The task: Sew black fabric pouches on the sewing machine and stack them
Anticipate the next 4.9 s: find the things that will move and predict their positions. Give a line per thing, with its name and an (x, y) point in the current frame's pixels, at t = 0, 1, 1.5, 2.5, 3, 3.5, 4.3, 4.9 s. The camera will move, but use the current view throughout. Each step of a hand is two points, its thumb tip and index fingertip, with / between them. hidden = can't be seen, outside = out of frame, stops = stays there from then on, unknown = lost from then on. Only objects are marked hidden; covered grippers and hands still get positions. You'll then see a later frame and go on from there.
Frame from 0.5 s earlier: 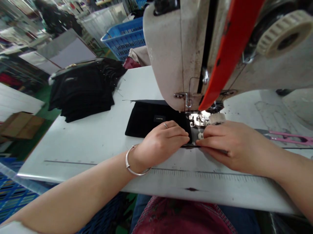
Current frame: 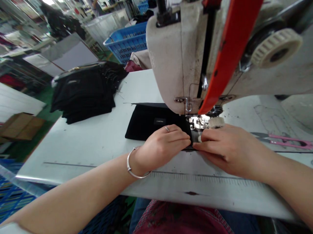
black fabric zipper pouch: (157, 125) (156, 108) (155, 108) (168, 163) (168, 153) stops
left hand: (189, 147)/(194, 147) (181, 121)/(186, 123) (181, 122)/(186, 123) (178, 133)/(189, 128) (183, 193)/(192, 187) (177, 192)/(190, 191) (186, 199)/(195, 198) (182, 198)/(194, 201)
right hand: (201, 150)/(194, 149) (198, 139)/(192, 133) (198, 138)/(191, 132) (200, 142)/(190, 137) (207, 196)/(205, 199) (200, 206)/(194, 200) (203, 208)/(196, 205) (203, 210)/(194, 206)

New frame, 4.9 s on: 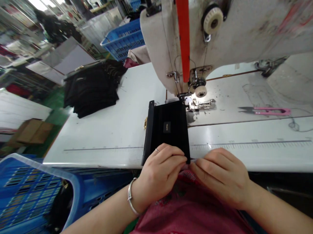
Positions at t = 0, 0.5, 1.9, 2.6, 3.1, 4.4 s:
black fabric zipper pouch: (167, 130) (166, 130) (165, 108) (163, 92) (163, 89) (156, 123)
left hand: (180, 162)/(189, 162) (180, 167)/(188, 162) (178, 133)/(184, 134) (178, 109)/(182, 111) (179, 104)/(181, 106) (178, 118)/(183, 114)
right hand: (198, 170)/(190, 167) (199, 168)/(194, 164) (193, 140)/(183, 135) (189, 117)/(184, 111) (190, 115)/(186, 111) (192, 118)/(184, 114)

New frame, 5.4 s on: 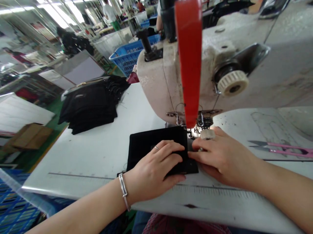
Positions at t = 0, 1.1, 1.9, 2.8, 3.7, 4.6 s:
black fabric zipper pouch: (157, 151) (156, 144) (157, 127) (158, 131) (158, 132) (157, 127)
left hand: (185, 176)/(183, 164) (185, 164)/(189, 149) (179, 148)/(183, 137) (183, 147)/(189, 147) (183, 146)/(186, 145) (184, 142)/(187, 143)
right hand: (198, 160)/(193, 159) (201, 153)/(188, 143) (203, 136)/(207, 138) (198, 148)/(198, 148) (199, 144)/(197, 147) (195, 145)/(191, 142)

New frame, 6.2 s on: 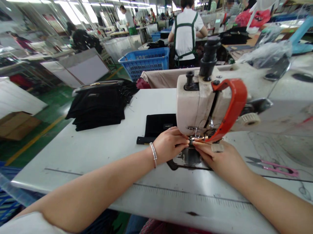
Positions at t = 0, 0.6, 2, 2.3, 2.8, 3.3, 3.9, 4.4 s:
black fabric zipper pouch: (94, 101) (94, 101) (88, 72) (169, 176) (181, 216) (182, 219) (179, 210) (178, 207)
left hand: (189, 144)/(190, 146) (192, 165)/(190, 142) (42, 116)/(40, 84) outside outside outside outside outside/(157, 226)
right hand: (200, 149)/(194, 146) (204, 148)/(199, 145) (203, 176)/(197, 163) (164, 194)/(158, 182) outside outside outside outside

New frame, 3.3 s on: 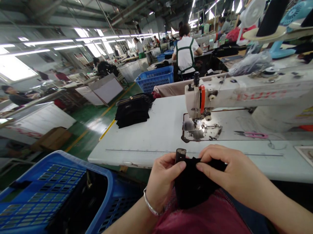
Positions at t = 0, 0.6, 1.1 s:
black fabric zipper pouch: (196, 181) (193, 175) (193, 175)
left hand: (188, 164)/(186, 158) (183, 157)/(180, 154) (184, 156)/(180, 152)
right hand: (199, 165)/(205, 172) (219, 161)/(222, 160) (221, 157)/(231, 153)

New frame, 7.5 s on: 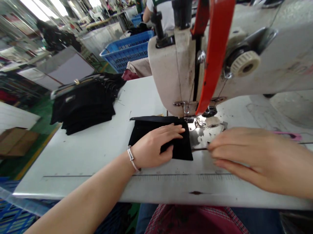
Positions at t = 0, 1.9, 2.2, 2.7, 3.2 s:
black fabric zipper pouch: (160, 138) (160, 138) (160, 139) (158, 137) (157, 130)
left hand: (172, 146)/(186, 140) (178, 150)/(192, 136) (180, 148)/(191, 132) (187, 146)/(192, 140) (185, 141)/(191, 136)

